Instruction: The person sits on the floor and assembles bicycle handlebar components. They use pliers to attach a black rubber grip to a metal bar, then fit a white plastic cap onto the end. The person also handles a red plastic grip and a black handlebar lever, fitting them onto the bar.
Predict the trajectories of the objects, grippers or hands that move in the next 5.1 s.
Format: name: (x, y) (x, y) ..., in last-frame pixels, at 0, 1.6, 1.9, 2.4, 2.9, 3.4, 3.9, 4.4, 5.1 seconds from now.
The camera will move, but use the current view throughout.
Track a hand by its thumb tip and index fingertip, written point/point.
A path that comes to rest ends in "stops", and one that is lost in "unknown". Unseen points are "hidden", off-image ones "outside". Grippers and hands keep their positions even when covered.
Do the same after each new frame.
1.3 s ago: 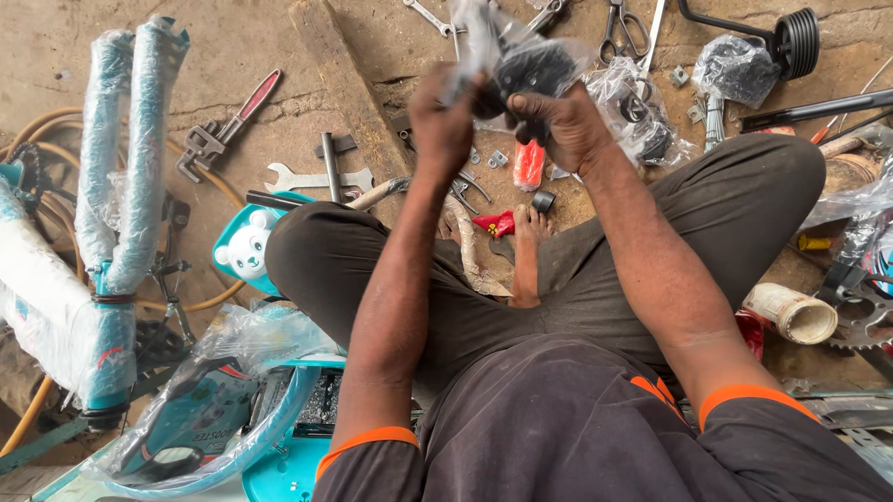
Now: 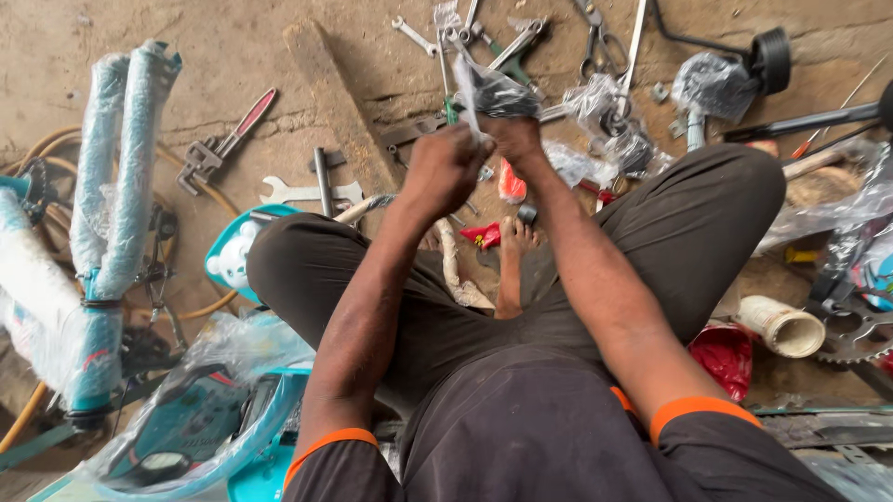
black brake lever: (505, 98) hidden (458, 173) (458, 173) (455, 173) (409, 124) (631, 98) (525, 98) (454, 112)
black brake lever: hidden hidden hidden hidden hidden (466, 118) (298, 102) (411, 107) (492, 109)
clear plastic bag: (477, 86) (470, 132) (482, 124) (358, 168) (198, 225) (299, 158) stops
left hand: (484, 137)/(472, 153) (445, 110)/(427, 119) (431, 92)/(421, 103) unknown
right hand: (469, 112)/(477, 106) (484, 135)/(513, 135) (491, 111)/(505, 118) (476, 155)/(480, 141) (474, 185)/(488, 160) (466, 155)/(476, 124) (695, 74)/(663, 83) (605, 62)/(578, 70) (513, 92)/(488, 106)

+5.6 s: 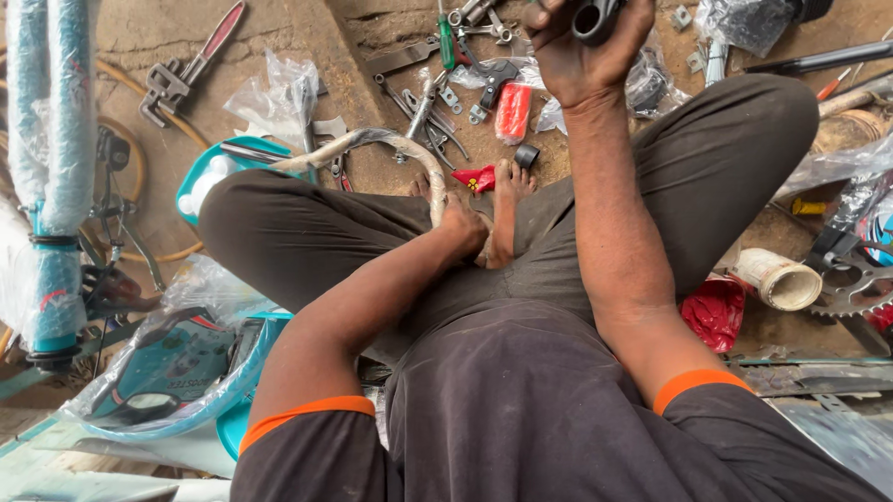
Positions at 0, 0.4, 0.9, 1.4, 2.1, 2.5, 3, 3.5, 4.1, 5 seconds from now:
wrapped bicycle handlebar: (384, 137) (373, 77) (293, 21) outside (285, 21) (322, 53) (344, 54) (378, 74) (399, 94) (430, 126)
black brake lever: (594, 18) outside outside outside outside (457, 72) (448, 33) (476, 76) (502, 120) (496, 166)
red handlebar grip: (508, 113) (508, 113) (508, 113) (508, 113) (508, 113) (508, 113) (508, 113) (508, 113) (508, 113) (447, 57)
red handlebar grip: (520, 114) (520, 114) (520, 114) (520, 114) (520, 114) (520, 114) (520, 114) (520, 114) (520, 114) (461, 60)
clear grip wrapper: (513, 114) (513, 114) (513, 114) (513, 114) (513, 114) (513, 114) (513, 114) (513, 114) (513, 114) (449, 43)
left hand: (472, 248)/(473, 235) (470, 132)/(470, 123) (436, 33)/(418, 38) (422, 45)/(403, 32) (450, 48)/(433, 39) (470, 83)/(457, 73) (470, 105)/(469, 89) (483, 123)/(482, 108) (490, 150)/(489, 141) (416, 17)/outside

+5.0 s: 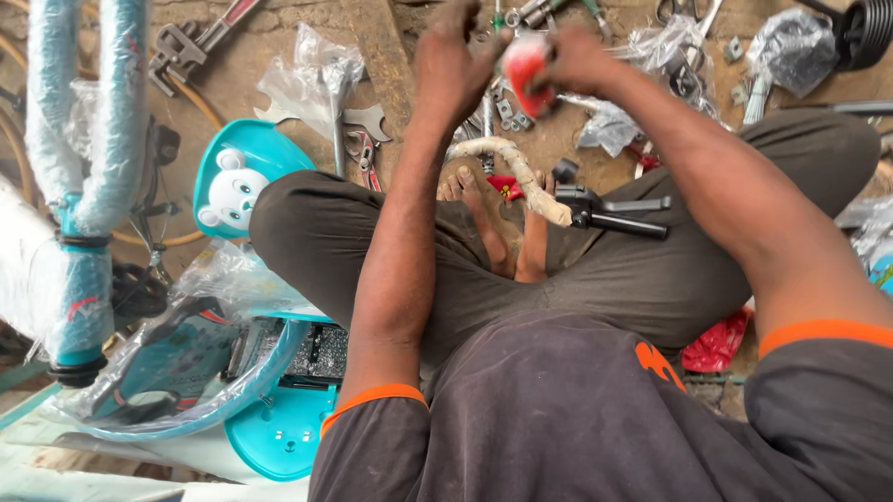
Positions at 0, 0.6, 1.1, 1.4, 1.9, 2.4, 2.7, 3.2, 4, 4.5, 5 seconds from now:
red handlebar grip: (525, 77) (540, 45) (525, 61) (539, 40) (547, 54) outside outside outside (508, 18) outside outside
red handlebar grip: (537, 81) (563, 46) (538, 57) (566, 28) (571, 40) (640, 1) outside (551, 13) (504, 43) (489, 18) outside
clear grip wrapper: (527, 63) (550, 12) (521, 39) (540, 16) (545, 26) outside outside outside (495, 28) (481, 4) (443, 3)
left hand: (511, 38)/(481, 10) (538, 31)/(542, 6) (522, 44)/(523, 36) (536, 52)/(519, 30) (541, 45)/(532, 45) (465, 57)/(480, 37) (528, 23)/(531, 16) (521, 30)/(517, 30) (500, 17)/(492, 26) outside/(444, 8) outside/(403, 2)
right hand: (531, 90)/(528, 61) (546, 41)/(550, 14) (522, 100)/(525, 70) (540, 65)/(536, 52) (523, 42)/(541, 46) outside outside outside (550, 9)/outside (530, 25)/(523, 15) (563, 7)/outside

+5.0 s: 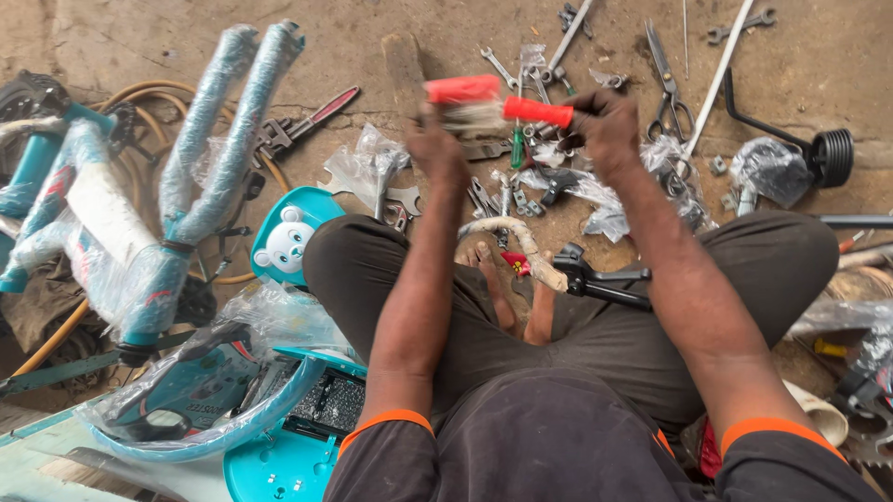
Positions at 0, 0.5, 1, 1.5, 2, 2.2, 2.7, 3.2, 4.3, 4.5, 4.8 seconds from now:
wrapped bicycle handlebar: (507, 223) (507, 223) (507, 223) (507, 223) (492, 229) (476, 212) (473, 190) (479, 184) (458, 183) (458, 167) (454, 165)
black brake lever: (572, 269) (572, 269) (572, 269) (572, 269) (569, 272) (552, 186) (538, 164) (544, 168) (530, 155) (541, 139) (542, 137)
red handlebar grip: (463, 91) (515, 97) (527, 108) (614, 99) (642, 105) (673, 113) (657, 178) (651, 186) (577, 185) (586, 183) (586, 182)
red handlebar grip: (539, 112) (585, 185) stops
clear grip wrapper: (472, 114) (510, 125) (512, 132) (465, 125) (452, 125) stops
left hand: (426, 102)/(439, 106) (471, 109)/(480, 114) (475, 107)/(484, 117) (503, 146)/(482, 124) (579, 304)/(577, 260) (569, 209)/(558, 190) (562, 160)/(538, 159) (573, 170)/(545, 159) (552, 149)/(532, 146) (564, 139)/(548, 134) (562, 134)/(540, 130)
right hand: (563, 119)/(559, 110) (550, 120)/(553, 102) (546, 126)/(556, 123) (647, 86)/(653, 56) (688, 73)/(669, 64) (685, 75)/(659, 82) (638, 200)/(655, 177) (642, 206)/(660, 179) (602, 197)/(588, 166) (598, 195)/(596, 167) (583, 193)/(590, 174)

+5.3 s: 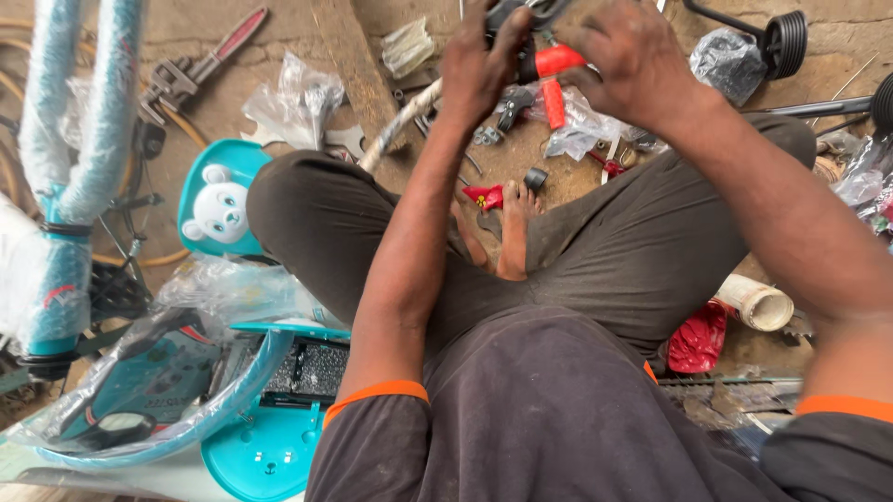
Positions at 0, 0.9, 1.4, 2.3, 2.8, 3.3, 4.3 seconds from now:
wrapped bicycle handlebar: (423, 100) (413, 129) (400, 90) hidden hidden (410, 89) (474, 73)
black brake lever: (513, 20) (489, 31) (482, 5) hidden hidden hidden hidden
red handlebar grip: (561, 60) (526, 46) (524, 47) hidden hidden hidden hidden
left hand: (524, 14)/outside (473, 3)/outside outside (341, 56)/(295, 32) (317, 56)/(271, 23) (361, 135)/(359, 104) (473, 47)/(468, 66)
right hand: (571, 72)/(569, 41) (527, 45)/(526, 26) (550, 50)/(558, 27) unknown

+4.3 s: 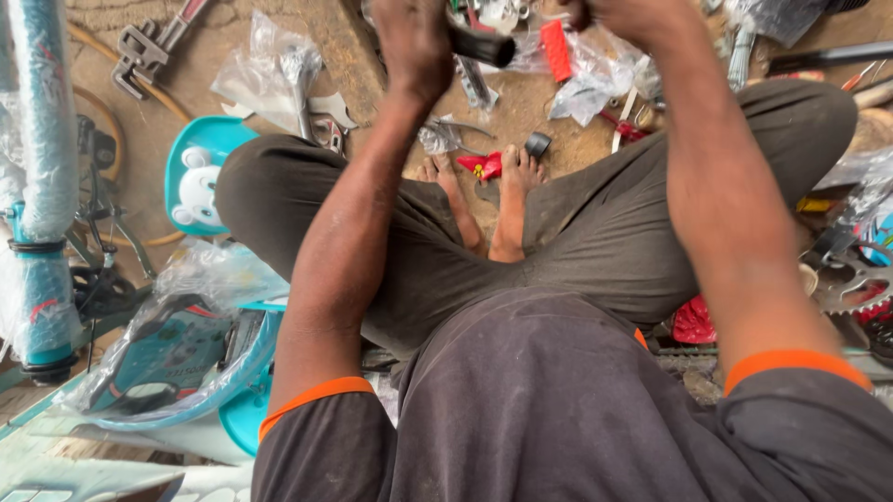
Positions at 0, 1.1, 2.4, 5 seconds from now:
wrapped bicycle handlebar: (453, 31) (404, 24) (403, 39) (428, 44)
black brake lever: hidden (616, 28) (522, 105) (555, 57)
left hand: outside/(449, 18) (538, 71)/(529, 60) (533, 74)/(529, 55) (537, 96)/(573, 12)
right hand: outside/(571, 16) (587, 37)/(560, 51) (524, 117)/(523, 92) outside

